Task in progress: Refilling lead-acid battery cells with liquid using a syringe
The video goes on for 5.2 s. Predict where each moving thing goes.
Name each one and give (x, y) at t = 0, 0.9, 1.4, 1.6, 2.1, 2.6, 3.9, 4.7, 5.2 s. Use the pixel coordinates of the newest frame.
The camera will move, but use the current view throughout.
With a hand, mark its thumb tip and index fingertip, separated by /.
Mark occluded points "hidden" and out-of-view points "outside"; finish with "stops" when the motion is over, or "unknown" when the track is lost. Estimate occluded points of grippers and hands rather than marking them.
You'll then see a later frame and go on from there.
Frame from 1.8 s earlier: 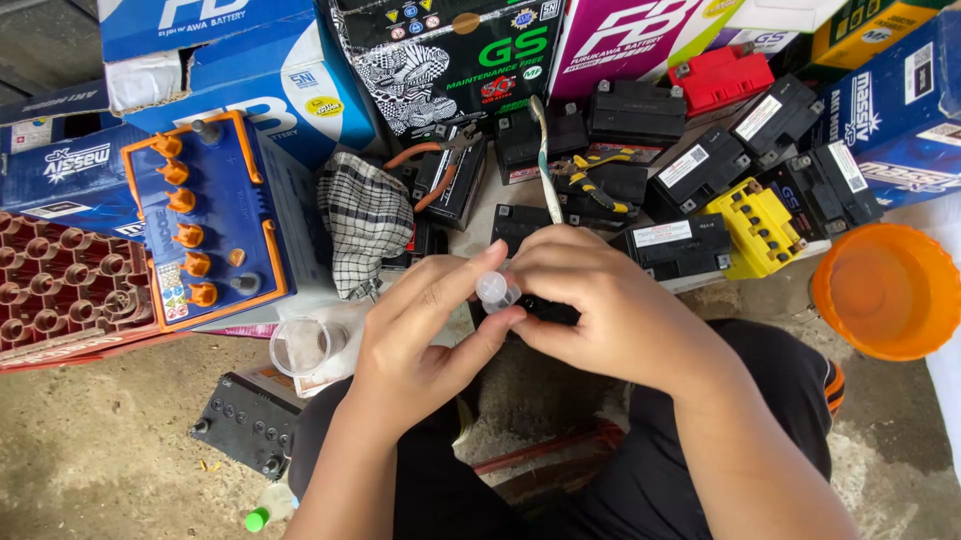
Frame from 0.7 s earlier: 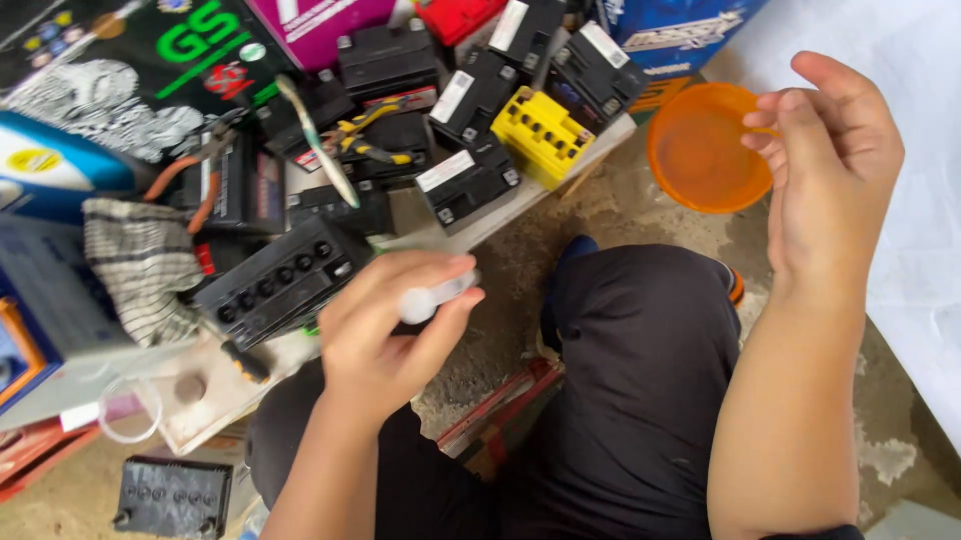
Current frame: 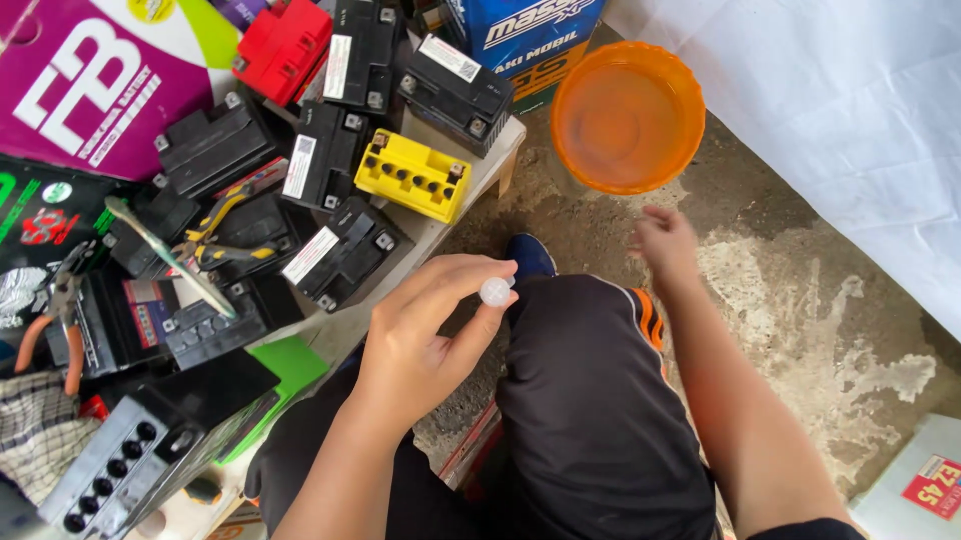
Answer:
clear plastic syringe: (497, 289) (452, 259) (484, 225) (497, 219) (501, 217) (498, 218) (319, 345) outside outside
orange plastic basin: (628, 118) (626, 117) (626, 120) (626, 120) (626, 133) (630, 149) (625, 160) stops
left hand: (504, 294)/(511, 274) (476, 259)/(474, 233) (505, 226)/(507, 199) (516, 223)/(519, 197) (521, 219)/(527, 199) (517, 220)/(523, 201) (344, 343)/(338, 324) outside outside
right hand: (642, 224)/(643, 213) (573, 190)/(585, 183) (599, 195)/(601, 195) (602, 196)/(600, 198) (610, 210)/(610, 215) (612, 222)/(614, 226) (532, 314)/(529, 298) outside (145, 511)/(19, 383)

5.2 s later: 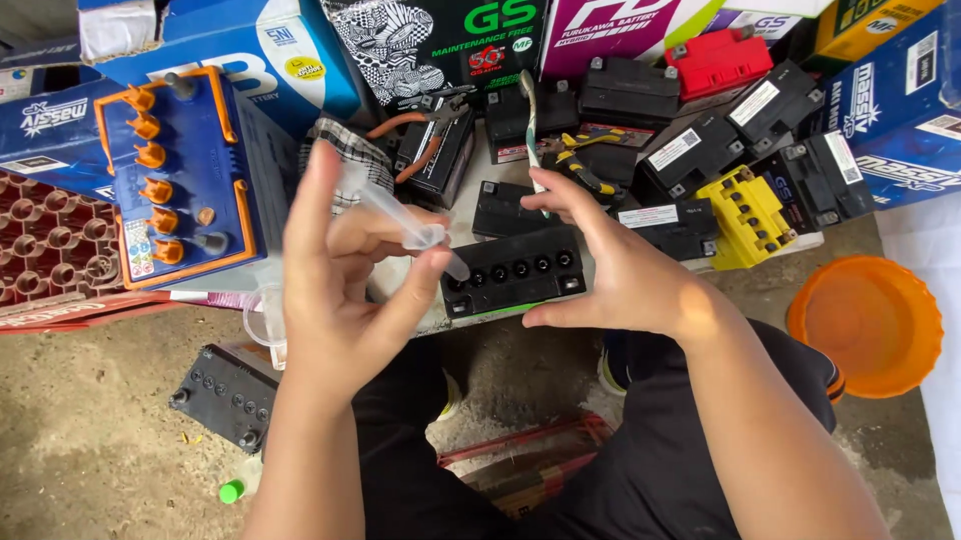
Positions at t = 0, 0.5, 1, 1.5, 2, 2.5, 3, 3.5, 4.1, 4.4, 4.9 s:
clear plastic syringe: (408, 224) (459, 236) (473, 252) (482, 254) stops
left hand: (437, 262)/(320, 155) (476, 267)/(435, 192) (482, 283)/(463, 230) (484, 280)/(472, 231) (487, 281)/(474, 234) stops
right hand: (531, 322)/(537, 173) (534, 321)/(535, 173) (532, 323)/(537, 170) (538, 310)/(532, 181) (539, 311)/(525, 196) (537, 311)/(520, 205) stops

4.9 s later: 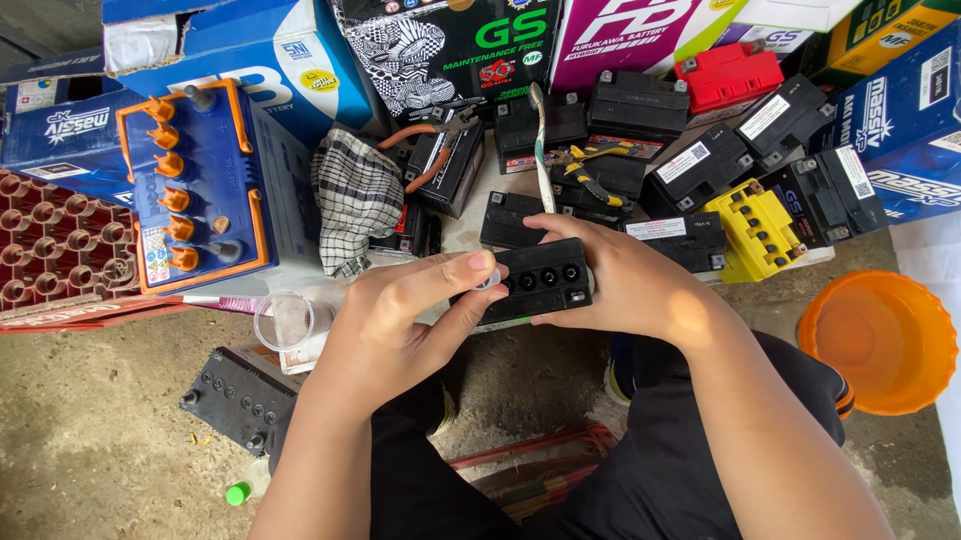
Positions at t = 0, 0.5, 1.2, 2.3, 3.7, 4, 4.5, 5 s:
left hand: (492, 298)/(483, 259) (492, 296)/(483, 257) (493, 297)/(484, 259) (494, 300)/(475, 262) (486, 268)/(525, 260) (489, 269)/(519, 276) (482, 287)/(513, 277) (485, 282)/(508, 272)
right hand: (540, 326)/(525, 222) (540, 327)/(525, 222) (539, 326)/(525, 223) (538, 327)/(525, 223) (533, 318)/(521, 246) (534, 318)/(518, 241) (534, 321)/(518, 230) (534, 322)/(519, 231)

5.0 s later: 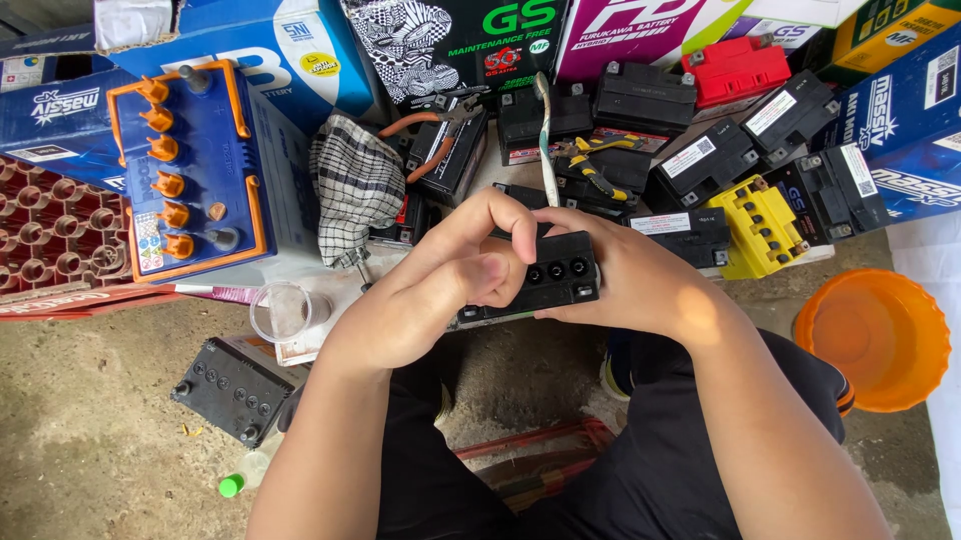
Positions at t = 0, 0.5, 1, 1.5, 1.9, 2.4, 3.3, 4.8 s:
clear plastic syringe: hidden hidden hidden (484, 278) (485, 279) (441, 235) (446, 219) (511, 247)
small black battery with six open cells: (530, 276) (532, 276) (530, 278) (534, 274) (531, 274) (529, 277) (534, 303) (528, 269)
left hand: (498, 270)/(521, 260) (505, 264)/(520, 261) (501, 268)/(516, 265) (504, 291)/(546, 247) (494, 301)/(523, 267) (453, 255)/(463, 201) (460, 237)/(467, 185) (504, 269)/(485, 244)
right hand: (540, 313)/(526, 221) (540, 313)/(526, 220) (541, 317)/(526, 223) (536, 321)/(526, 224) (544, 316)/(534, 214) (543, 314)/(534, 226) (558, 321)/(545, 257) (565, 320)/(588, 187)

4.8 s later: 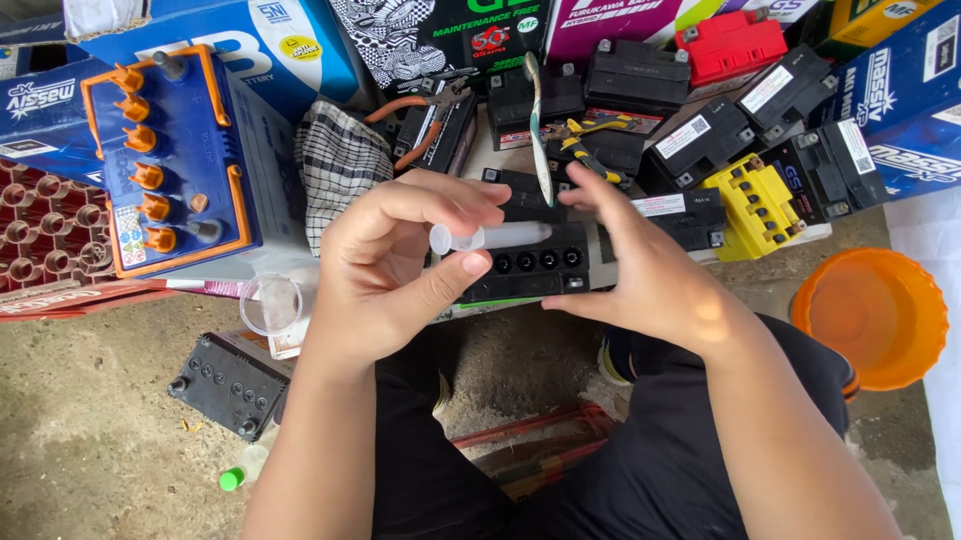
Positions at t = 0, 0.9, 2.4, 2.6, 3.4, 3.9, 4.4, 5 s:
clear plastic syringe: (488, 235) (894, 372) (843, 343) (834, 343) (835, 344) (826, 344) (824, 344) (849, 343)
left hand: (482, 258)/(461, 233) (893, 401)/(907, 402) (845, 354)/(844, 345) (844, 353)/(839, 343) (847, 351)/(845, 344) (848, 354)/(845, 347) (874, 362)/(862, 354) (891, 346)/(863, 348)
right hand: (554, 310)/(575, 172) (865, 369)/(834, 352) (848, 335)/(813, 330) (840, 331)/(811, 329) (849, 332)/(821, 319) (828, 328)/(805, 315) (818, 327)/(794, 314) (850, 330)/(818, 318)

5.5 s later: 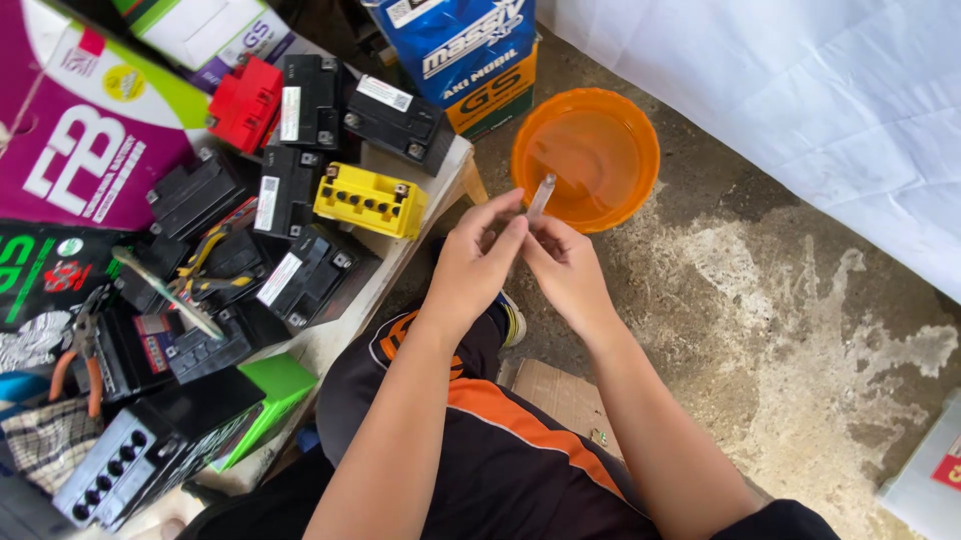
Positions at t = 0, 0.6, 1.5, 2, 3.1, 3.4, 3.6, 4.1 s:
clear plastic syringe: (535, 207) (311, 309) outside outside outside outside outside outside
small black battery with six open cells: (150, 447) (150, 447) (150, 447) (150, 447) (171, 428) stops
left hand: (525, 222)/(526, 193) (294, 314)/(291, 283) outside outside/(9, 479) outside/(69, 471) stops
right hand: (511, 229)/(504, 225) (360, 340)/(346, 316) outside outside outside outside outside outside

